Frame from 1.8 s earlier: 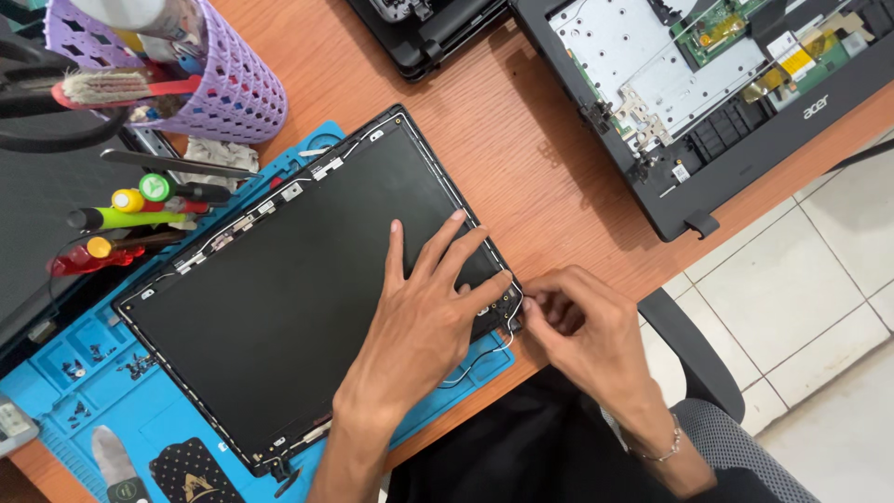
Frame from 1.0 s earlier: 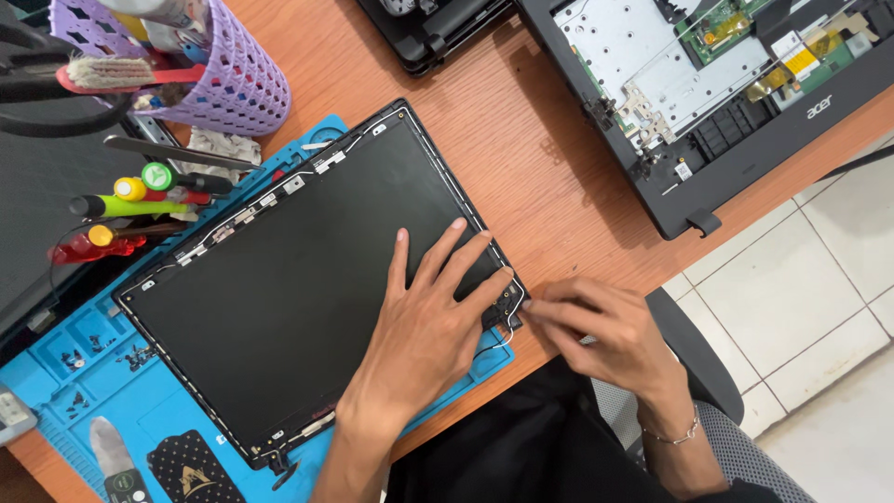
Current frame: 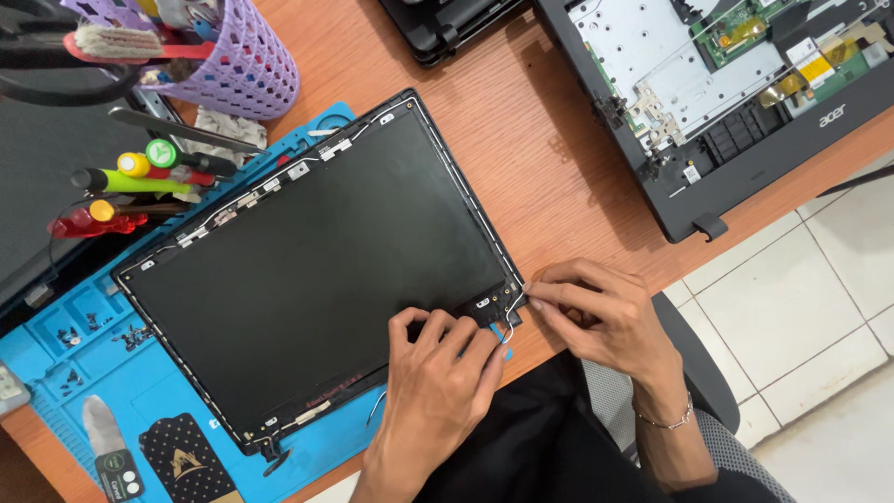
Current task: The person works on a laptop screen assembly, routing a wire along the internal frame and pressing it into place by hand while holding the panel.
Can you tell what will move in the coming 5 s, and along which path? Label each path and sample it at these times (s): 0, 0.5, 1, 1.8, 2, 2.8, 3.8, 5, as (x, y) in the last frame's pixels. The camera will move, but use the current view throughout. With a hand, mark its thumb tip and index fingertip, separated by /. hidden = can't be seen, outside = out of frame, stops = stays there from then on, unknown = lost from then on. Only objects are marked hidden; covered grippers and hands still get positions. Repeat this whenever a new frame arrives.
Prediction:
thin white antenna wire: (507, 333) (502, 343) (499, 343) (506, 340) (507, 330) (505, 314) (508, 325) (501, 335)
left hand: (503, 350)/(494, 339) (490, 358)/(479, 357) (475, 360)/(473, 358) (503, 350)/(495, 339) (503, 345)/(499, 326) (496, 322)/(494, 321) (492, 351)/(504, 336) (494, 360)/(486, 349)
right hand: (537, 303)/(533, 289) (536, 311)/(525, 294) (537, 322)/(520, 300) (531, 312)/(529, 294) (535, 310)/(535, 289) (532, 305)/(530, 287) (531, 316)/(524, 295) (529, 319)/(521, 300)

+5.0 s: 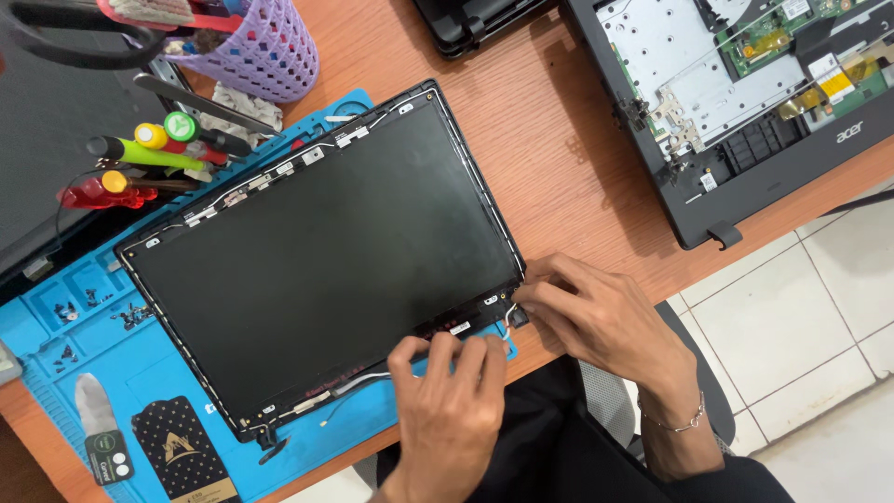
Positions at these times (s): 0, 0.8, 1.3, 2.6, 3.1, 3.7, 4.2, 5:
thin white antenna wire: (506, 333) (491, 330) (471, 337) (400, 322) (400, 308) (405, 291) (404, 292) (401, 314)
left hand: (498, 357)/(491, 345) (488, 363)/(474, 365) (453, 347)/(439, 347) (522, 320)/(509, 315) (518, 309)/(514, 300) (520, 311)/(516, 303) (519, 313)/(513, 305) (523, 312)/(511, 312)
right hand: (533, 318)/(526, 298) (517, 325)/(518, 310) (528, 321)/(524, 299) (541, 304)/(542, 286) (545, 311)/(538, 293) (550, 307)/(545, 293) (554, 308)/(537, 292) (555, 330)/(532, 299)

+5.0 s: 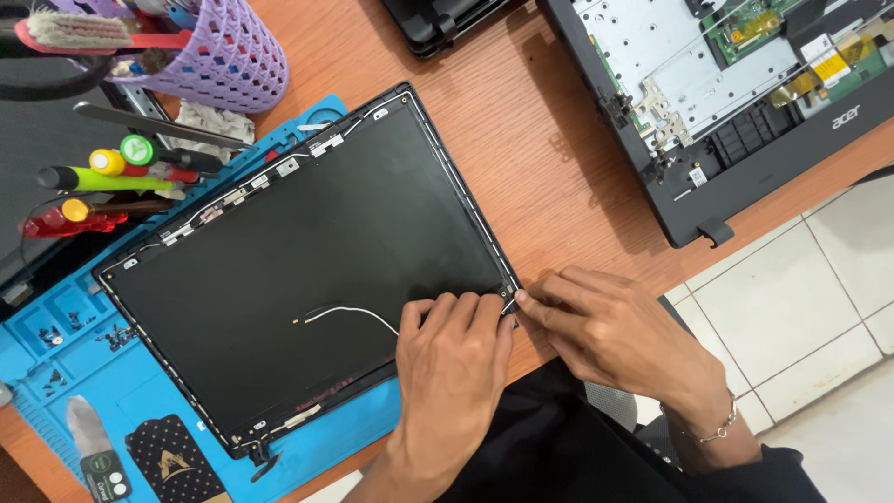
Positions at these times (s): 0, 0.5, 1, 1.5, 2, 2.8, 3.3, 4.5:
thin white antenna wire: (388, 326) (389, 314) (392, 271) (388, 320) (388, 322) (385, 315) (375, 333) (489, 328)
left hand: (513, 320)/(500, 320) (503, 311)/(496, 319) (491, 324)/(500, 294) (500, 321)/(501, 298) (493, 331)/(496, 304) (497, 326)/(491, 309) (491, 333)/(483, 326) (483, 341)/(483, 326)
right hand: (548, 334)/(524, 303) (551, 330)/(524, 304) (546, 332)/(532, 306) (546, 334)/(524, 295) (559, 334)/(523, 295) (557, 323)/(524, 297) (560, 323)/(528, 297) (527, 318)/(520, 297)

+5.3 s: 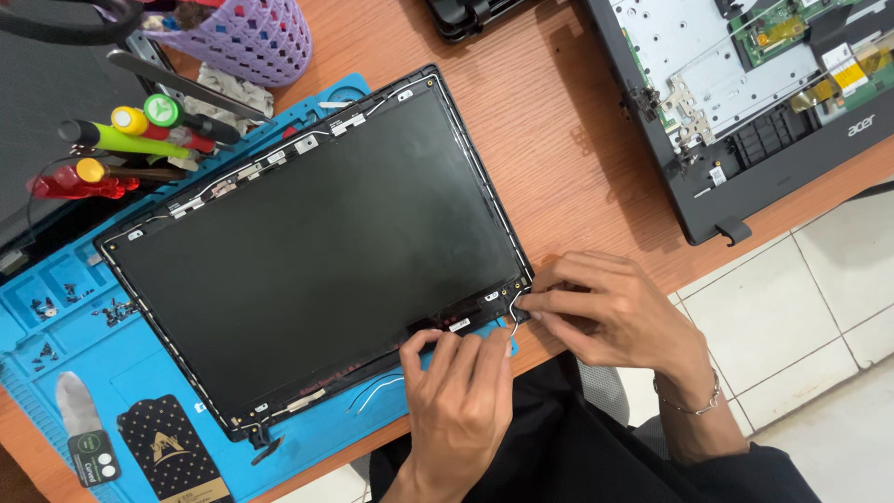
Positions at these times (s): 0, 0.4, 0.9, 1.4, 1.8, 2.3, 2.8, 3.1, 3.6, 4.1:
thin white antenna wire: (513, 330) (492, 319) (382, 331) (382, 323) (385, 327) (389, 319) (387, 307) (388, 297) (385, 315) (384, 353)
left hand: (506, 349)/(503, 329) (477, 326)/(477, 312) (503, 321)/(494, 315) (490, 324)/(490, 305) (480, 336)/(489, 309) (487, 336)/(490, 309) (482, 331)/(491, 311) stops
right hand: (546, 320)/(529, 305) (546, 320)/(525, 301) (547, 326)/(524, 305) (545, 324)/(520, 305) (554, 325)/(521, 305) (566, 315)/(526, 300) (545, 316)/(521, 306) (552, 314)/(519, 303) (568, 310)/(525, 300) (557, 313)/(522, 301)

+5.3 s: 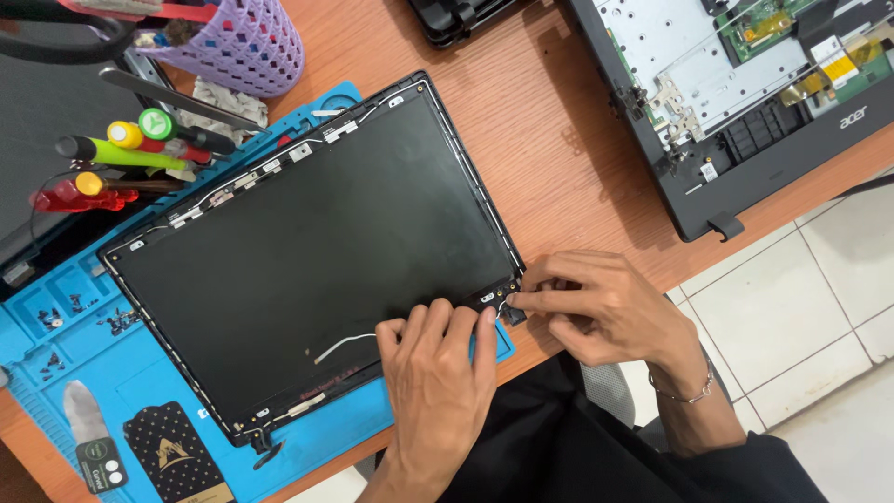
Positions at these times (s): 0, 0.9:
thin white antenna wire: (372, 335) (389, 317)
left hand: (490, 314)/(477, 328) (486, 332)/(486, 312)

